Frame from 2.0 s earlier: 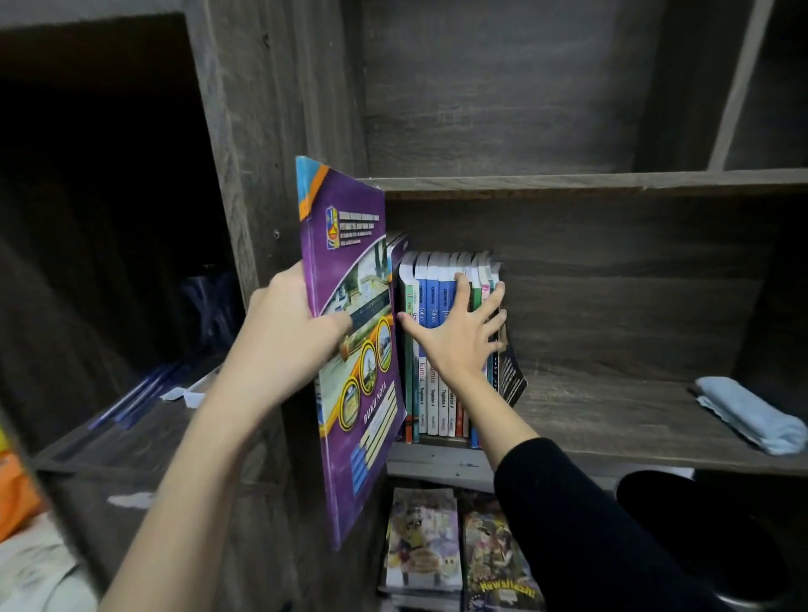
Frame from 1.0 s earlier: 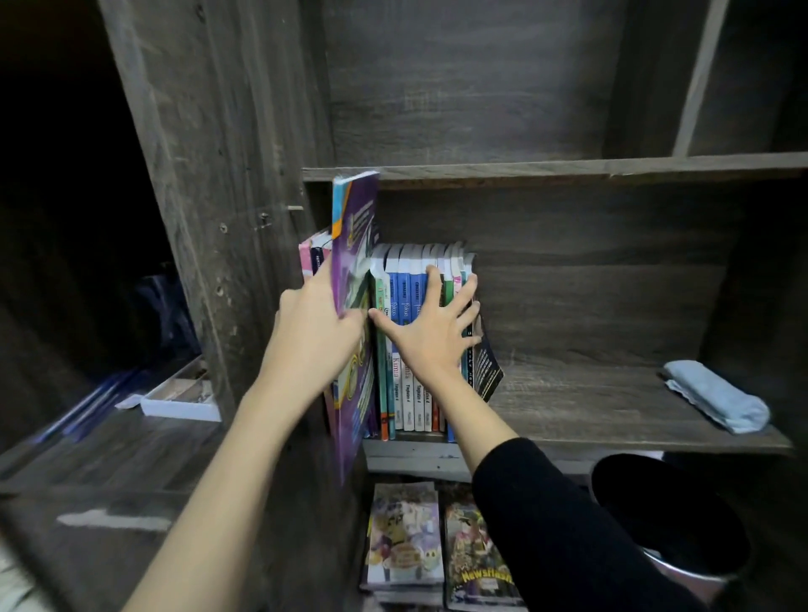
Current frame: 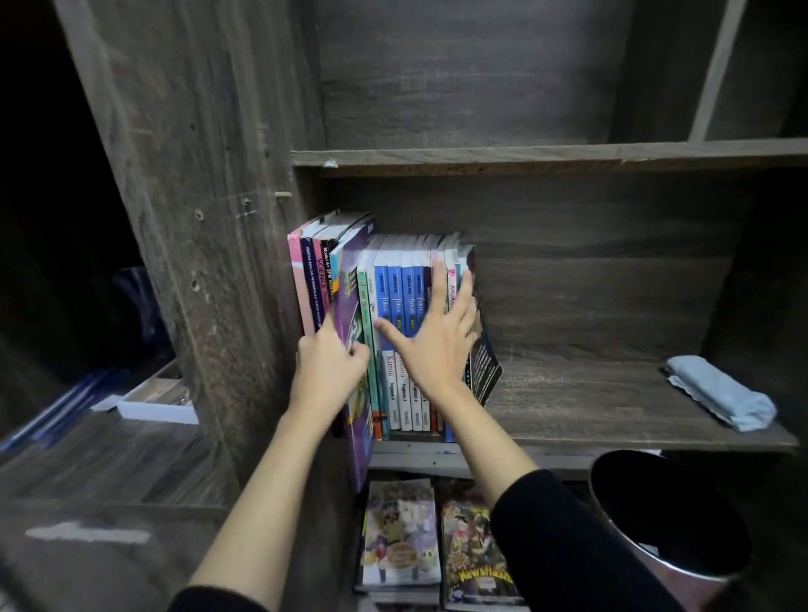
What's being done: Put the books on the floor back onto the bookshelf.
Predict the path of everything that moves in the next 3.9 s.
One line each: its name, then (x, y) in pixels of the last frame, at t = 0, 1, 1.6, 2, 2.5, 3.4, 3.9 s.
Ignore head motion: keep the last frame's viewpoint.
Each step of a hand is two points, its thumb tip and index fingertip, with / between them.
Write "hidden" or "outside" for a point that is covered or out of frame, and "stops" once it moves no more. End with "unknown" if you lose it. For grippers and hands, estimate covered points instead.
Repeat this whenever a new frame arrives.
green 7.0 book: (448, 289) (448, 289) (448, 289) (448, 289) (448, 289) (445, 334) (445, 339)
left hand: (351, 337)/(342, 303) (358, 373)/(355, 367) (359, 375)/(354, 367) (362, 366)/(361, 374) (359, 366)/(351, 380) (454, 339)/(437, 327) (449, 349)/(433, 339)
right hand: (377, 313)/(440, 253) (441, 361)/(465, 328) (443, 366)/(466, 330) (442, 367)/(466, 331) (443, 368)/(466, 331) (453, 376)/(469, 340) (458, 387)/(491, 349)

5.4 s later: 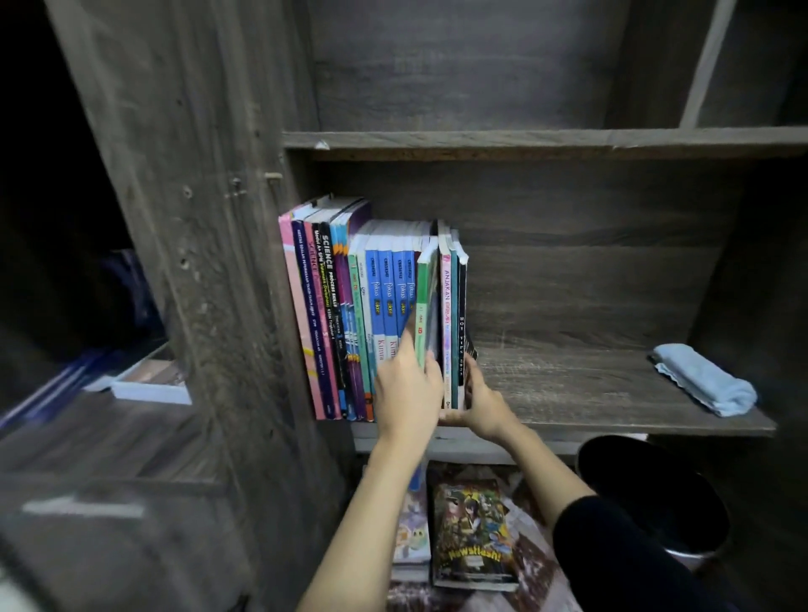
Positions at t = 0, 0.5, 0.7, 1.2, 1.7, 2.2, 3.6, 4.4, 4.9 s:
green 7.0 book: (423, 334) (395, 373) (366, 383) (308, 374) (330, 367) (365, 301) (369, 331) (374, 326) (376, 323)
left hand: (428, 342)/(401, 315) (384, 345)/(367, 304) (349, 351)/(337, 307) (296, 340)/(293, 302) (312, 332)/(308, 295) (357, 289)/(350, 225) (381, 341)/(362, 332) (380, 350)/(363, 324) (377, 349)/(361, 333)
right hand: (429, 416)/(465, 351) (438, 366)/(480, 295) (428, 315)/(442, 244) (381, 280)/(374, 242) (405, 276)/(388, 238) (418, 282)/(405, 239) (406, 282)/(391, 239) stops

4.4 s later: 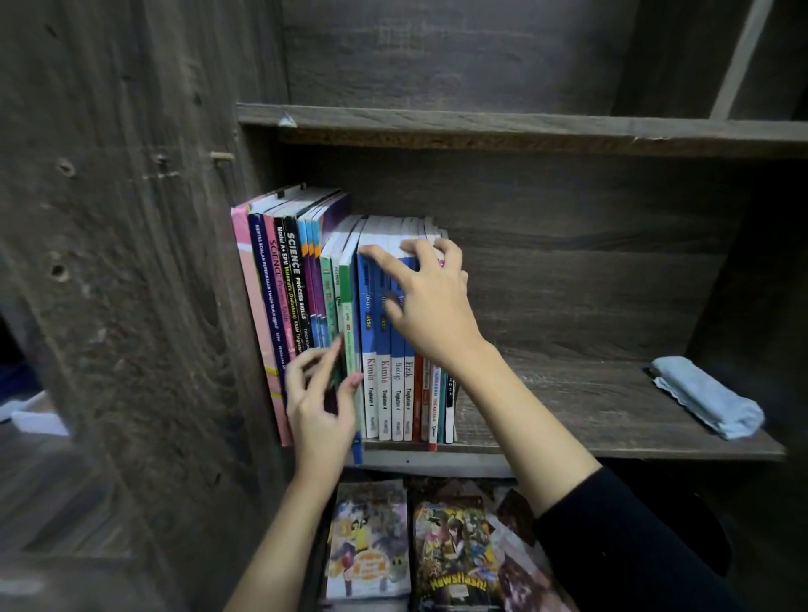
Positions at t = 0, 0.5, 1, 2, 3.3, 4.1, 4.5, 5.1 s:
green 7.0 book: (351, 343) (352, 339) (351, 322) stops
pink Anjakan Prima book: (436, 376) (436, 376) (436, 376) (438, 347) (389, 408) (218, 400) (253, 375) (307, 332)
left hand: (358, 370)/(338, 339) (354, 367)/(336, 349) (356, 368)/(341, 348) (442, 312)/(435, 273) (376, 370)/(380, 321) (213, 338)/(220, 264) (240, 320)/(238, 245) (296, 276)/(292, 180)
right hand: (391, 290)/(371, 239) (390, 287)/(369, 237) (426, 266)/(444, 206) (450, 284)/(448, 245) (453, 282)/(451, 251) (373, 307)/(361, 238) (386, 291)/(370, 240) (395, 295)/(382, 241)

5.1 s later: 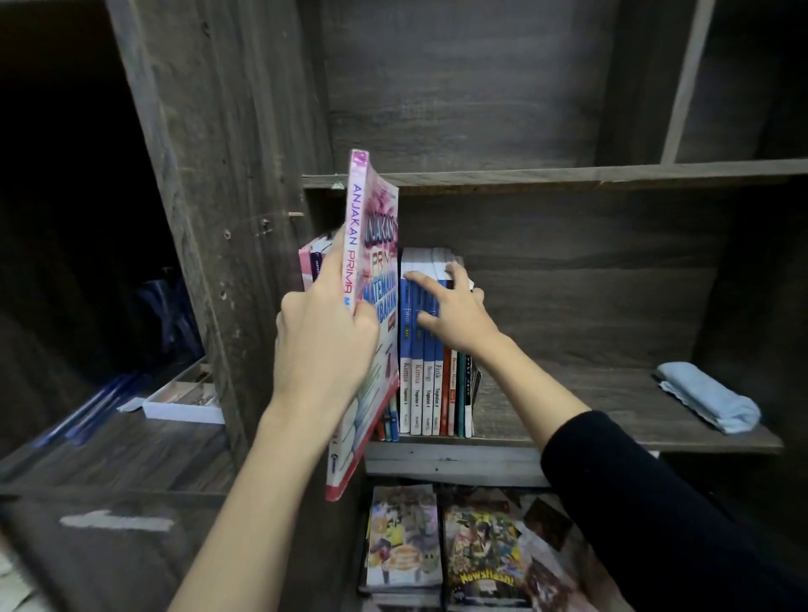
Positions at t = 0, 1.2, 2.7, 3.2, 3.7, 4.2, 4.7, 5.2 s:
pink Anjakan Prima book: (370, 322) (392, 355) (392, 343) stops
teal Strategi book: (461, 370) (461, 370) (461, 370) (461, 370) (461, 370) (461, 370) (461, 370) (466, 311)
left hand: (357, 292)/(353, 233) (394, 358)/(372, 311) (385, 335)/(371, 320) (392, 364)/(381, 348) (397, 373)/(385, 363) (396, 368)/(384, 358) (462, 291)/(456, 256) (464, 321)/(462, 290)
right hand: (420, 309)/(409, 268) (430, 312)/(421, 270) (445, 343)/(465, 307) (448, 396)/(461, 336) (456, 414)/(465, 353) (448, 399)/(461, 351) (461, 350)/(462, 330) (461, 360)/(462, 336)

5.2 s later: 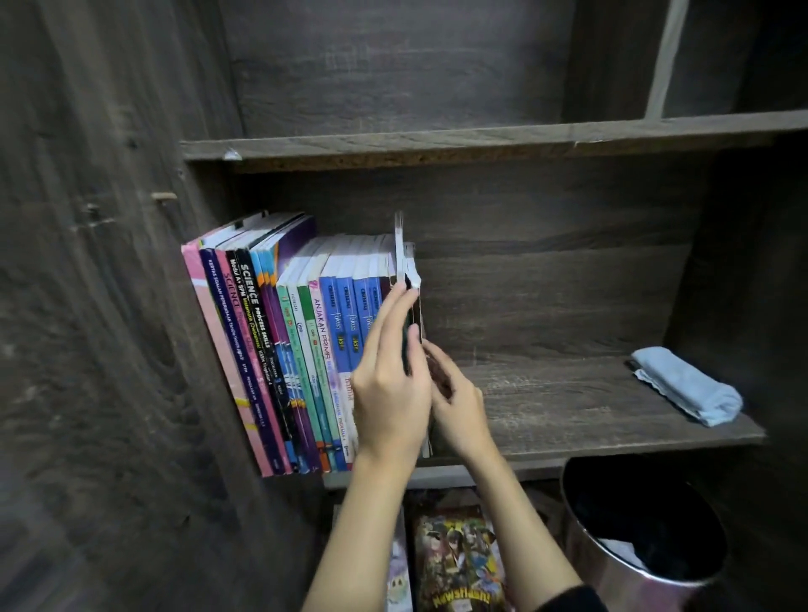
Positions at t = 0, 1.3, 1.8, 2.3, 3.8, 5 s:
teal Strategi book: (407, 326) (395, 390) (284, 404) (235, 419) (322, 319) (324, 374)
left hand: (413, 330)/(407, 290) (394, 382)/(360, 343) (235, 374)/(224, 319) (174, 379)/(162, 313) (299, 310)/(268, 230) (327, 375)/(321, 368)
right hand: (416, 372)/(417, 341) (426, 389)/(422, 344) (415, 354)/(435, 287) (329, 318)/(321, 256) (368, 318)/(352, 264) (359, 317)/(344, 262)

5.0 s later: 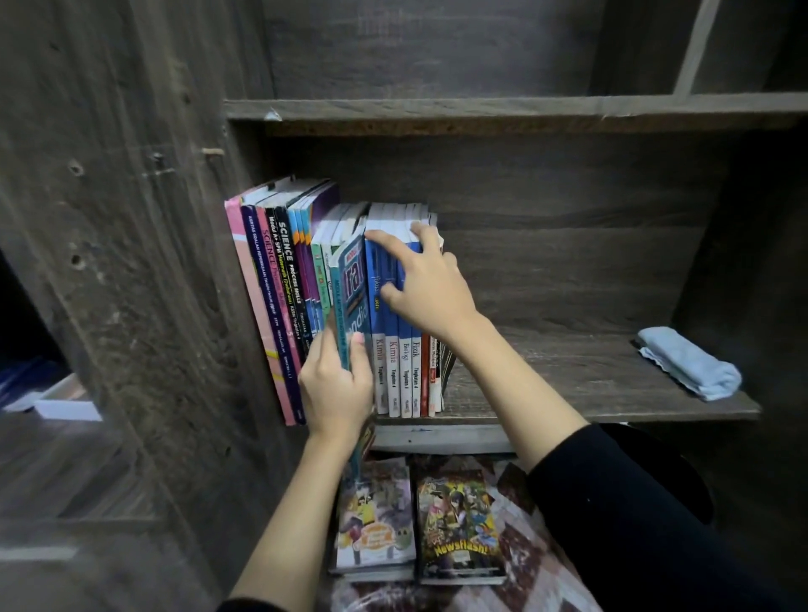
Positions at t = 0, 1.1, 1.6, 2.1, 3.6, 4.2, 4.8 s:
teal Strategi book: (350, 331) (363, 324) (363, 319) stops
left hand: (356, 329)/(348, 324) (362, 324)/(345, 300) (372, 356)/(361, 341) (369, 355)/(360, 358) (393, 353)/(382, 345) (416, 361)/(406, 362) (414, 367)/(406, 362)
right hand: (386, 279)/(373, 226) (389, 332)/(436, 282) (401, 357)/(435, 306) (422, 377)/(436, 320) (428, 392)/(434, 330) (424, 392)/(439, 336) (428, 399)/(436, 361)

